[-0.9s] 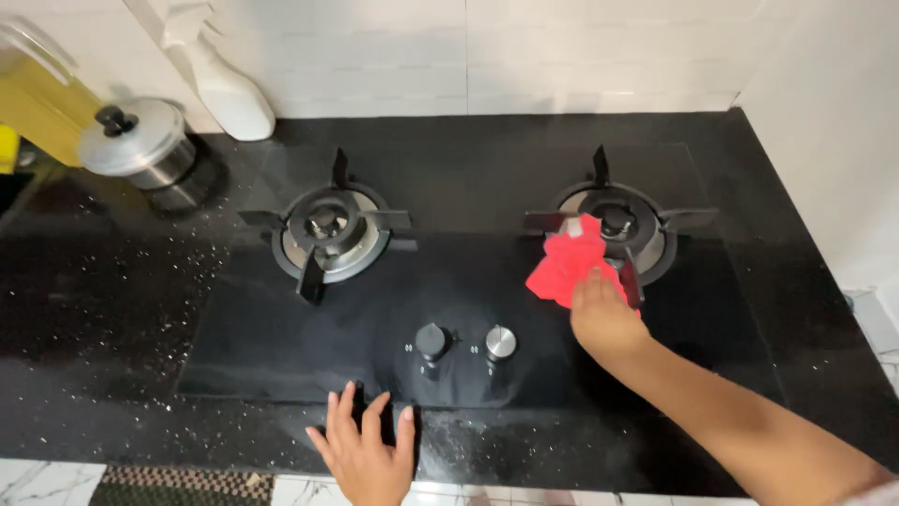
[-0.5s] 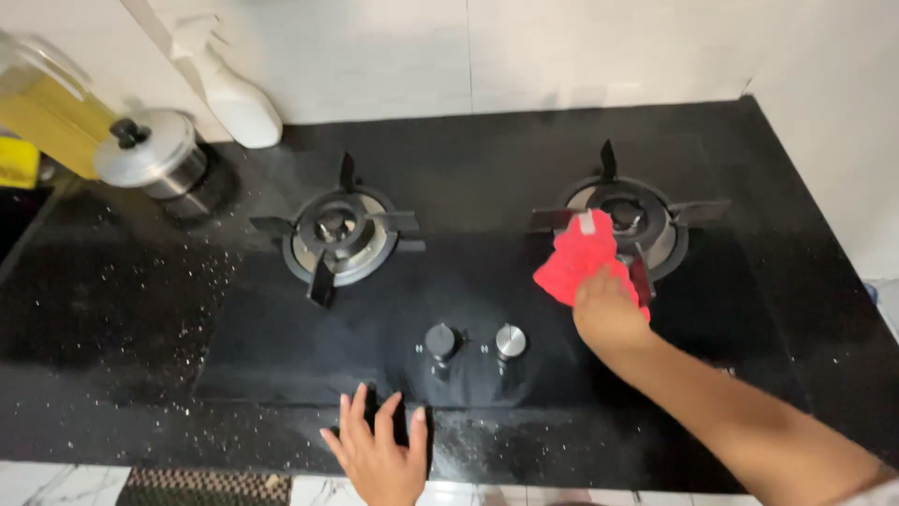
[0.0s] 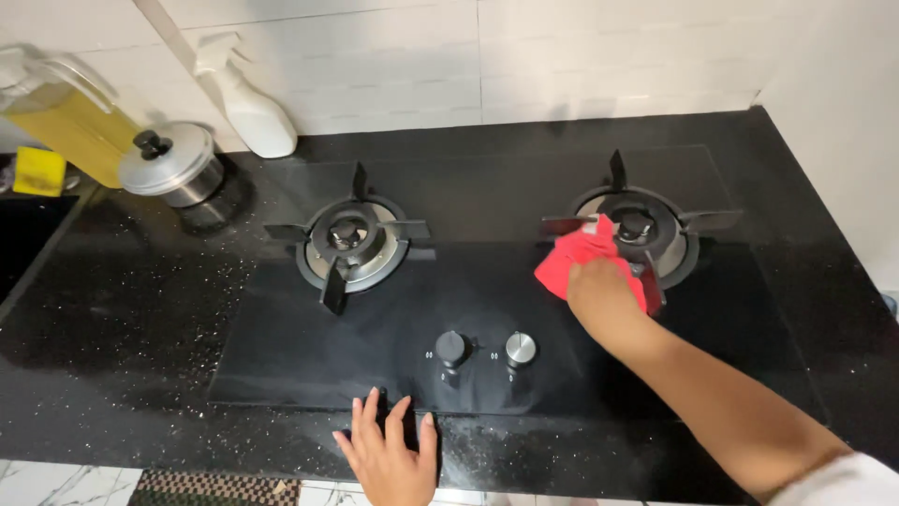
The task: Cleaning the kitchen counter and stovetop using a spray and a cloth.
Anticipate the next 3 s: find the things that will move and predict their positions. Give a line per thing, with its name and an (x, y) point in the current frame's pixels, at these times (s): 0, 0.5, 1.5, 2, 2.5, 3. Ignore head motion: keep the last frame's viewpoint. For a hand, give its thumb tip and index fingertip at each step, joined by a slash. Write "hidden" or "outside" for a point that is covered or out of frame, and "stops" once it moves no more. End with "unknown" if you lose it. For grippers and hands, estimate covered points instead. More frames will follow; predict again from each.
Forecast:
red cleaning cloth: (586, 260) (576, 253) (666, 178) (663, 198) (668, 187) (557, 177)
left hand: (428, 417)/(404, 399) (426, 418)/(405, 401) (414, 425)/(395, 416) (411, 422)/(387, 416) (419, 425)/(387, 415) (418, 411)/(393, 406)
right hand: (584, 283)/(588, 272) (578, 282)/(581, 272) (680, 196)/(661, 186) (676, 219)/(679, 204) (664, 203)/(672, 194) (575, 182)/(566, 183)

